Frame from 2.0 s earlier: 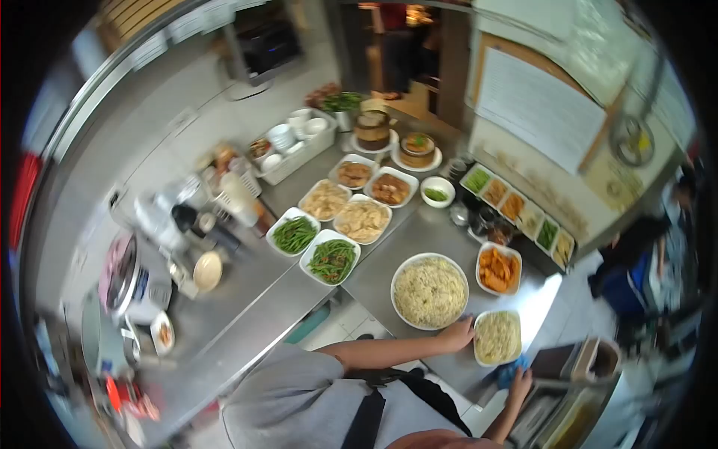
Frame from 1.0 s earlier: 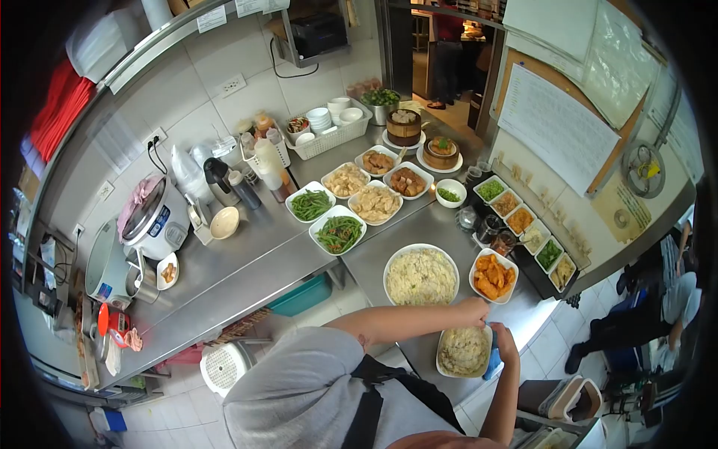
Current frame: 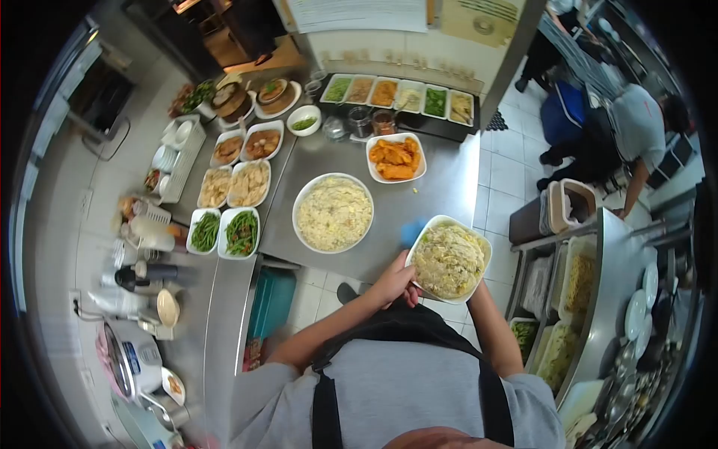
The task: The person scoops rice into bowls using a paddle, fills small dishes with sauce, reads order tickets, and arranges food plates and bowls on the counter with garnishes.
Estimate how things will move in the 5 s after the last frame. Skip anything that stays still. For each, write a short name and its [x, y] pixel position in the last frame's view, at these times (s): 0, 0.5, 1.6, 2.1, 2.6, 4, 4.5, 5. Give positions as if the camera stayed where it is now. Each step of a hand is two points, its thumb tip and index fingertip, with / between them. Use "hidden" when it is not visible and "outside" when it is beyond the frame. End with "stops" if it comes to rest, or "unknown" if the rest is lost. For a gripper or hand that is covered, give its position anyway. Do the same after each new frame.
square white plate of fried rice: [449, 259] [371, 225] [399, 244] [402, 238] stops
blue cleaning cloth: [413, 232] [450, 194] [439, 196] stops
wooden clothespin: hidden hidden hidden hidden [430, 130] [427, 210] stops
left hand: [413, 272]/[419, 254] [340, 259]/[343, 239] [373, 267]/[374, 250] [376, 258]/[375, 242] [364, 269]/[369, 271] [385, 185]/[387, 182] [373, 182]/[371, 180] [337, 217]/[331, 205]
right hand: [461, 243]/[443, 237] [431, 194]/[430, 182] [446, 74]/[448, 74] [446, 57]/[447, 57] [433, 125]/[438, 125] [432, 202]/[436, 198] [457, 186]/[454, 183] [463, 66]/[465, 63]

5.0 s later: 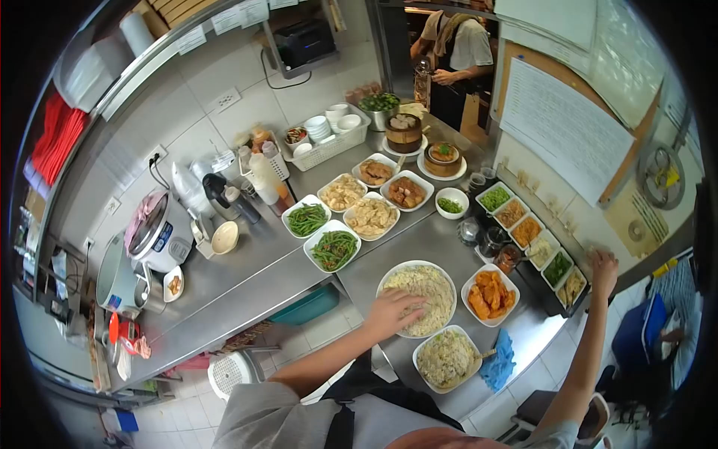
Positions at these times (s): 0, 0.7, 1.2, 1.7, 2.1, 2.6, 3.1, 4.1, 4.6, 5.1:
wooden clothespin: hidden [557, 277] [522, 289] [519, 281] stops
left hand: [420, 313]/[424, 300] [353, 357]/[348, 359] [361, 379]/[362, 380] [358, 376]/[357, 378] [359, 380]/[359, 380] [361, 374]/[358, 374] [347, 364]/[342, 365] [333, 326]/[332, 326] [332, 322]/[331, 321] [328, 320]/[328, 320]
right hand: [597, 256]/[600, 253] [569, 279]/[569, 279] [530, 286]/[532, 284] [525, 280]/[530, 279] [519, 275]/[530, 268] [495, 364]/[501, 356] [390, 341]/[393, 337] [351, 334]/[353, 338] [347, 375]/[351, 379] [350, 367]/[347, 376]

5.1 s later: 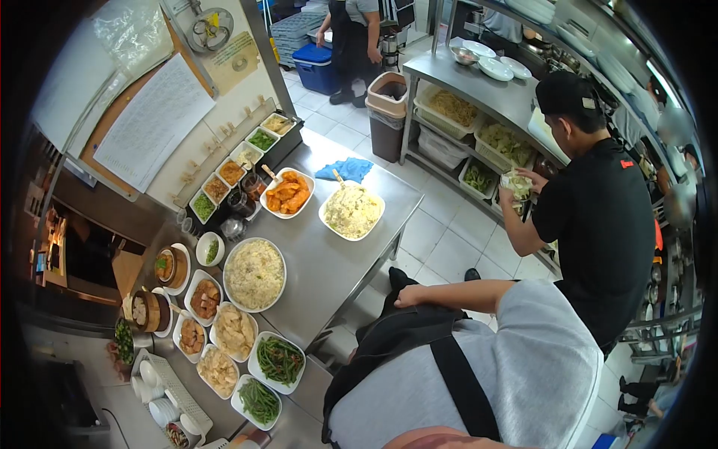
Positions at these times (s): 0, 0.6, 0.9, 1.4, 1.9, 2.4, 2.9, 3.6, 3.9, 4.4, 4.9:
paper order ticket: hidden hidden hidden [47, 306] [300, 301] [306, 296] [307, 296] [304, 295] [307, 294] [308, 293] [302, 341]
left hand: [359, 352]/[359, 354] [306, 342]/[309, 340] [54, 339]/[59, 330] [63, 323]/[71, 328] [306, 317]/[313, 318] [314, 311]/[295, 306] stops
right hand: [395, 303]/[406, 304] [342, 303]/[353, 297] [313, 287]/[310, 284] [305, 281]/[307, 280] [306, 297]/[306, 287] [314, 294]/[311, 290] [311, 294]/[311, 292] [309, 306]/[309, 303] [316, 293]/[317, 291] [314, 287]/[314, 274] [298, 345]/[288, 341]

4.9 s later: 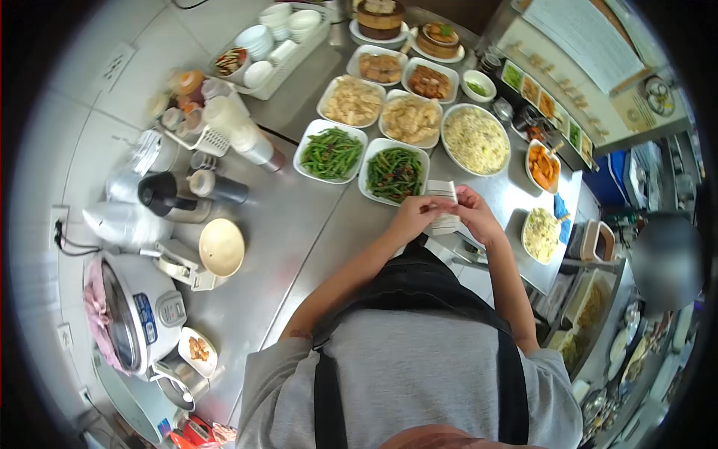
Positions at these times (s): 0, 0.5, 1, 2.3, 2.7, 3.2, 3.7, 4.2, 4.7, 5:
paper order ticket: [442, 207] [201, 228] [109, 138] [143, 149] stops
small white sauce dish: hidden hidden hidden [257, 59] [284, 100] stops
small white sauce dish: hidden hidden hidden [258, 54] [283, 96] [303, 79] [300, 77] stops
tall squeeze bottle of brown sauce: hidden hidden [176, 78] [176, 78] [176, 78] [176, 78] [172, 80] [157, 4] [337, 37] [335, 38]
left hand: [441, 210]/[448, 202] [207, 234]/[185, 220] [104, 140]/[98, 138] [137, 183]/[125, 179] [258, 145]/[247, 126] [278, 165]/[271, 149] [267, 207]/[263, 194] [250, 217]/[247, 207] [288, 234]/[287, 225] [281, 243]/[280, 237]
right hand: [449, 207]/[448, 193] [396, 193]/[381, 180] [326, 67]/[318, 63] [258, 74]/[254, 49] [292, 106]/[276, 86] [308, 87]/[293, 62] [172, 93]/[169, 78] unknown

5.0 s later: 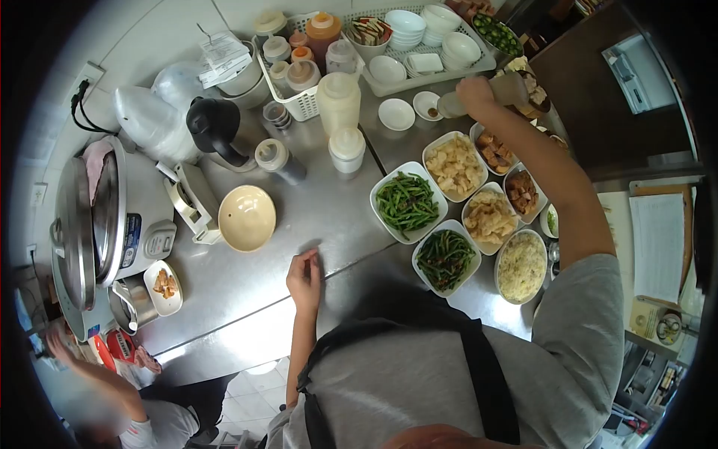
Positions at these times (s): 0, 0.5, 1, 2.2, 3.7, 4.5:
small white sauce dish: hidden hidden hidden hidden [384, 69] [412, 99]
small white sauce dish: hidden hidden hidden hidden [393, 60] [422, 94]
tall squeeze bottle of brown sauce: [485, 95] [490, 98] [467, 102] [438, 43] [308, 8] [308, 8]
left hand: [313, 259]/[315, 253] [314, 250]/[315, 244] [315, 249]/[316, 244] [314, 250]/[314, 244] [402, 135]/[386, 120] [396, 125]/[382, 115]
right hand: [466, 95]/[466, 96] [475, 94]/[474, 94] [456, 100]/[449, 94] [424, 52]/[432, 19] [389, 75]/[400, 49] [417, 114]/[417, 75]

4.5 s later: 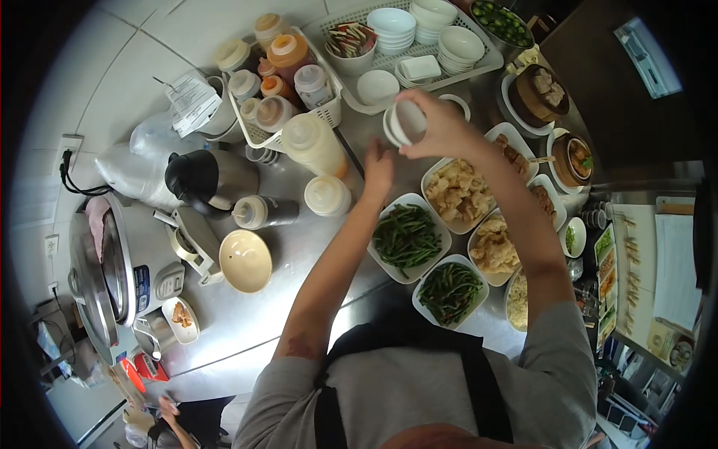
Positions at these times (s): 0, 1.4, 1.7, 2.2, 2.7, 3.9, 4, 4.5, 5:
small white sauce dish: [401, 125] [368, 139] stops
small white sauce dish: [409, 120] [389, 175] stops
clear squeeze bottle of dark red sauce: [274, 113] [274, 113] [274, 113] [274, 113] [270, 110] [438, 134] [434, 132] [429, 122] [436, 129]
left hand: [391, 149]/[376, 136] [371, 242]/[362, 214] [329, 277]/[326, 260] [330, 274]/[321, 259] [331, 275]/[320, 260] [333, 278]/[326, 268] stops
right hand: [405, 146]/[402, 97] [304, 101]/[305, 70] [285, 112]/[269, 85] [283, 128]/[295, 98] [267, 132]/[286, 88] [428, 146]/[418, 126] [423, 138]/[415, 125] [412, 121]/[409, 117] [425, 140]/[416, 115]

